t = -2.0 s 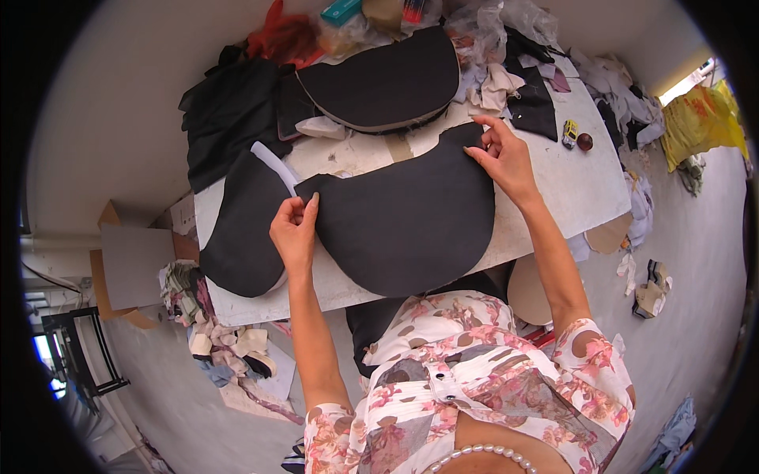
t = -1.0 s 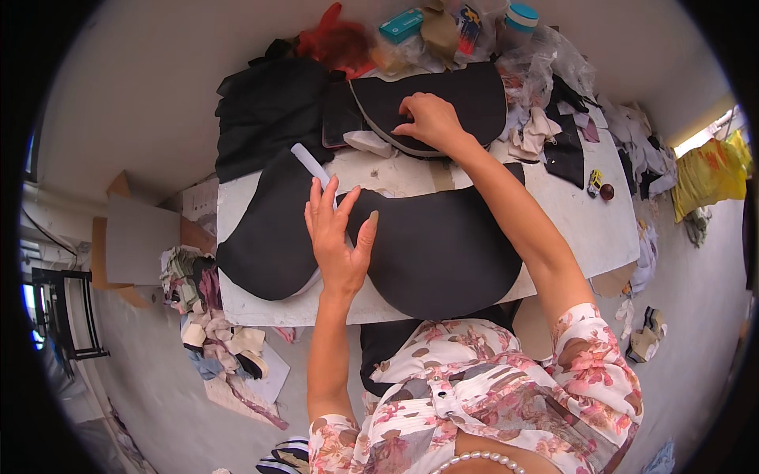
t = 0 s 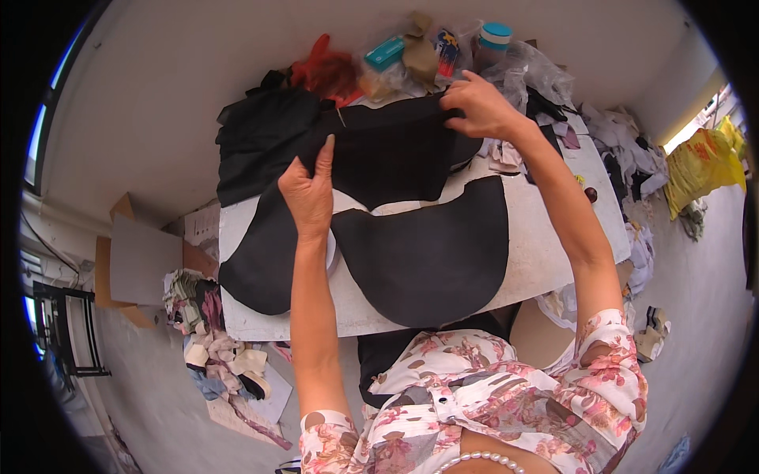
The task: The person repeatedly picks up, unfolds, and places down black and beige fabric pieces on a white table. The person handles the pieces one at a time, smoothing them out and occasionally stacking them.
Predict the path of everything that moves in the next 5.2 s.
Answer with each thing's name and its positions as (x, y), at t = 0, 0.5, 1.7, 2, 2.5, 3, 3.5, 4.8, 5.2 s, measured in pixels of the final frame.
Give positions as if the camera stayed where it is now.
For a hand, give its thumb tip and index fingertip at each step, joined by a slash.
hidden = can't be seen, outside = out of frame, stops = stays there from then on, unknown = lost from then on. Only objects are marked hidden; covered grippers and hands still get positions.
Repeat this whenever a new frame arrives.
opaque black fabric piece: (389, 152) (410, 183) (424, 262) (423, 262) (432, 261) (434, 260) (419, 261) stops
sheer black fabric piece: (261, 255) (261, 255) (261, 255) (261, 255) (261, 255) (261, 255) (261, 255) (268, 265) (367, 141)
left hand: (332, 142)/(329, 140) (271, 187)/(278, 168) (344, 224)/(336, 235) (347, 231)/(330, 216) (371, 242)/(367, 223) (371, 244)/(366, 224) (398, 259)/(386, 223) (264, 283)/(245, 276) (259, 287)/(239, 277)
right hand: (451, 126)/(441, 112) (528, 109)/(507, 104) (491, 189)/(502, 193) (483, 211)/(486, 189) (500, 281)/(492, 276) (505, 279)/(497, 268) (459, 244)/(454, 204) (270, 229)/(273, 234) (401, 88)/(381, 95)

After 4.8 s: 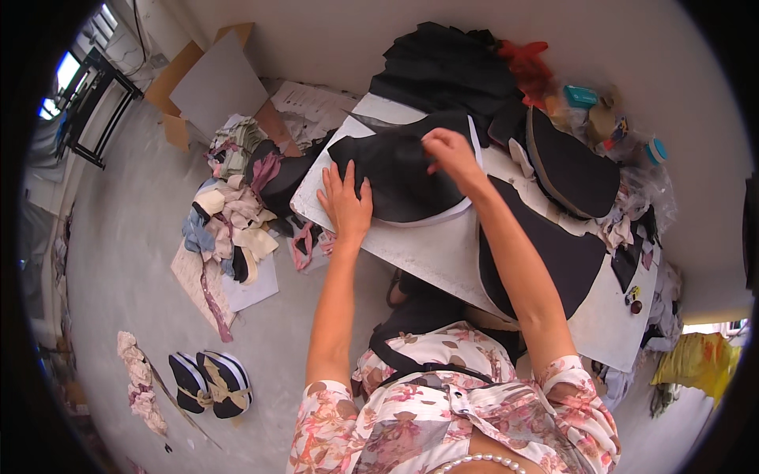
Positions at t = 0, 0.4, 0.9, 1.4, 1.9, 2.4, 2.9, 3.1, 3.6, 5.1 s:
sheer black fabric piece: (401, 169) (587, 154) (524, 255) (534, 269) (530, 264) (528, 265) stops
opaque black fabric piece: (574, 168) (574, 168) (574, 168) (574, 168) (574, 168) (574, 168) (574, 168) (574, 168) (573, 166) (579, 261)
left hand: (365, 182)/(351, 162) (365, 181)/(352, 159) (502, 189)/(502, 178) (458, 214)/(463, 211) (484, 196)/(474, 201) (481, 197)/(471, 186) (504, 243)/(512, 211) (509, 237)/(513, 201) (508, 165)/(509, 162) (471, 171)/(483, 160)
right hand: (428, 143)/(423, 149) (624, 144)/(611, 137) (516, 242)/(528, 216) (602, 292)/(604, 286) (601, 263)/(601, 267) (596, 254)/(603, 252) (551, 262)/(568, 233) (571, 206)/(581, 197) (548, 154)/(549, 152) (653, 263)/(645, 251)

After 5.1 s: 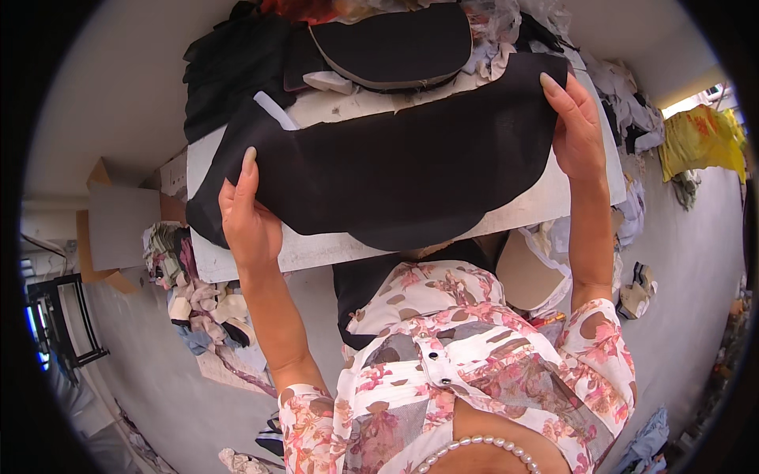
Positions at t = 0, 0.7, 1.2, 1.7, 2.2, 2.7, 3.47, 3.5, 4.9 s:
left hand: (242, 171)/(252, 146) (316, 140)/(310, 156) (319, 146)/(297, 134) (370, 174)/(354, 137) (209, 259)/(210, 244) (225, 224)/(208, 221) (223, 228)/(210, 220) (223, 228)/(210, 221) (217, 237)/(211, 236)
right hand: (544, 79)/(523, 71) (481, 105)/(487, 111) (470, 113)/(485, 82) (431, 163)/(425, 121) (237, 223)/(238, 207) (242, 207)/(245, 205) (242, 215)/(244, 210) (242, 213)/(244, 209) (239, 200)/(240, 200)

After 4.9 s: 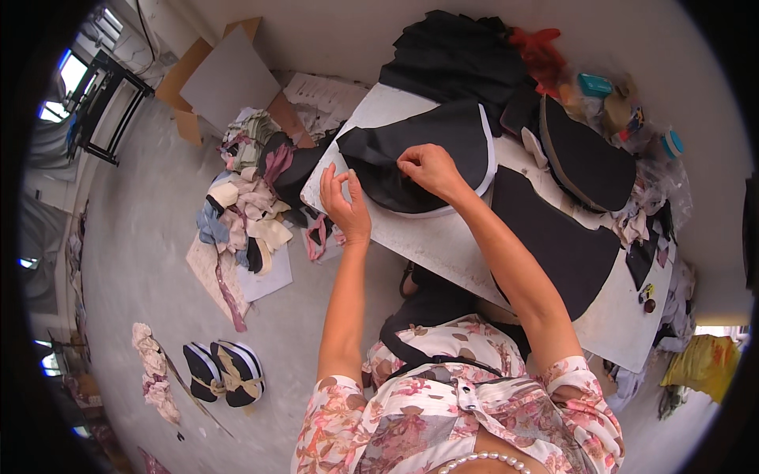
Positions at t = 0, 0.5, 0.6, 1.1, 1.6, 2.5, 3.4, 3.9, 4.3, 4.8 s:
sheer black fabric piece: (417, 156) (428, 147) (450, 130) (610, 152) (565, 206) (555, 290) (541, 259) stops
left hand: (354, 174)/(344, 168) (371, 176)/(363, 182) (370, 177)/(362, 182) (410, 168)/(409, 161) (461, 161)/(518, 168) (451, 245)/(446, 235) (494, 180)/(479, 181) (501, 185)/(492, 166) (520, 243)/(531, 210) (524, 203)/(522, 174)
right hand: (401, 165)/(398, 165) (469, 112)/(462, 117) (518, 96)/(507, 96) (631, 126)/(619, 117) (564, 238)/(569, 235) (609, 317)/(618, 291) (601, 253)/(601, 260) (602, 254)/(623, 241) (553, 266)/(570, 232) (563, 148)/(567, 147)

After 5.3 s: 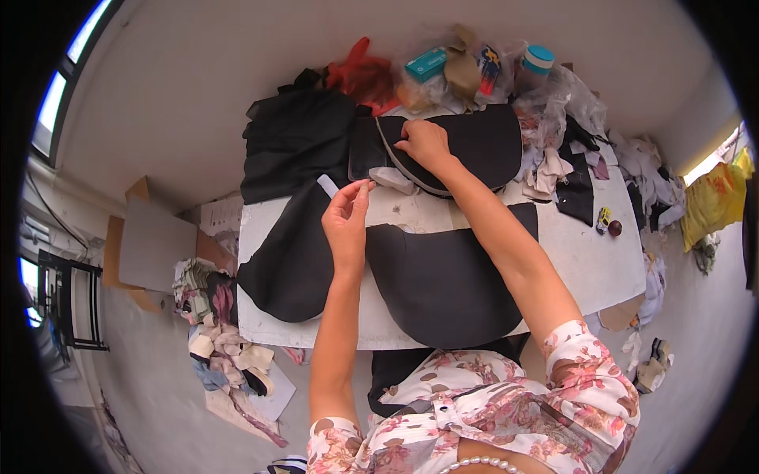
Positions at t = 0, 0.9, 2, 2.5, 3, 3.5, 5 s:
opaque black fabric piece: (453, 145) (440, 160) (464, 303) (456, 282) stops
left hand: (364, 190)/(366, 182) (367, 136)/(357, 146) (327, 269)/(336, 251) (373, 234)/(366, 245) (391, 249)/(371, 221) (431, 280)/(421, 241) (276, 287)/(254, 280)
right hand: (401, 139)/(405, 139) (469, 135)/(457, 117) (578, 220)/(560, 215) (527, 210)/(533, 218) (505, 246)/(518, 207) (481, 276)/(482, 235) (291, 282)/(295, 270)

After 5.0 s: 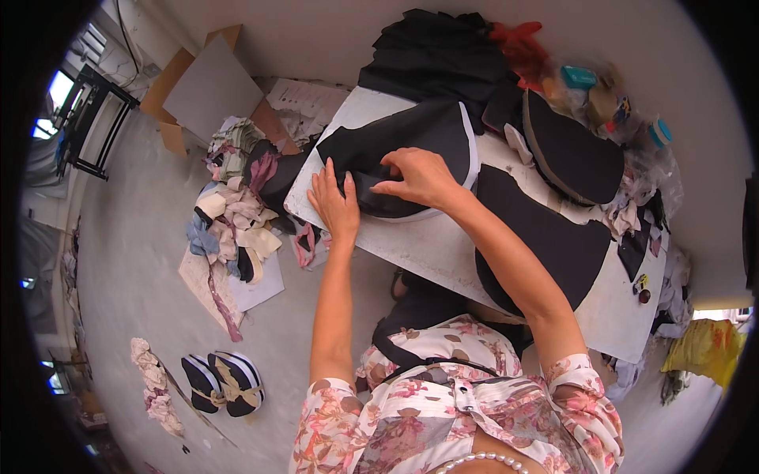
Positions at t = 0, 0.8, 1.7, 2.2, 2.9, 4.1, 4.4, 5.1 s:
sheer black fabric piece: (401, 156) (397, 159) (611, 139) (539, 214) (551, 288) (531, 257) (538, 258) (538, 258)
left hand: (350, 176)/(328, 159) (348, 176)/(328, 160) (341, 175)/(325, 162) (485, 179)/(484, 170) (434, 232)/(427, 227) (478, 185)/(468, 186) (482, 189)/(470, 167) (514, 237)/(516, 190)
right hand: (383, 176)/(390, 167) (384, 178)/(384, 178) (622, 101)/(612, 102) (495, 250)/(509, 225) (621, 314)/(633, 302) (589, 241)/(602, 224) (594, 241)/(616, 219) (560, 193)/(570, 180)

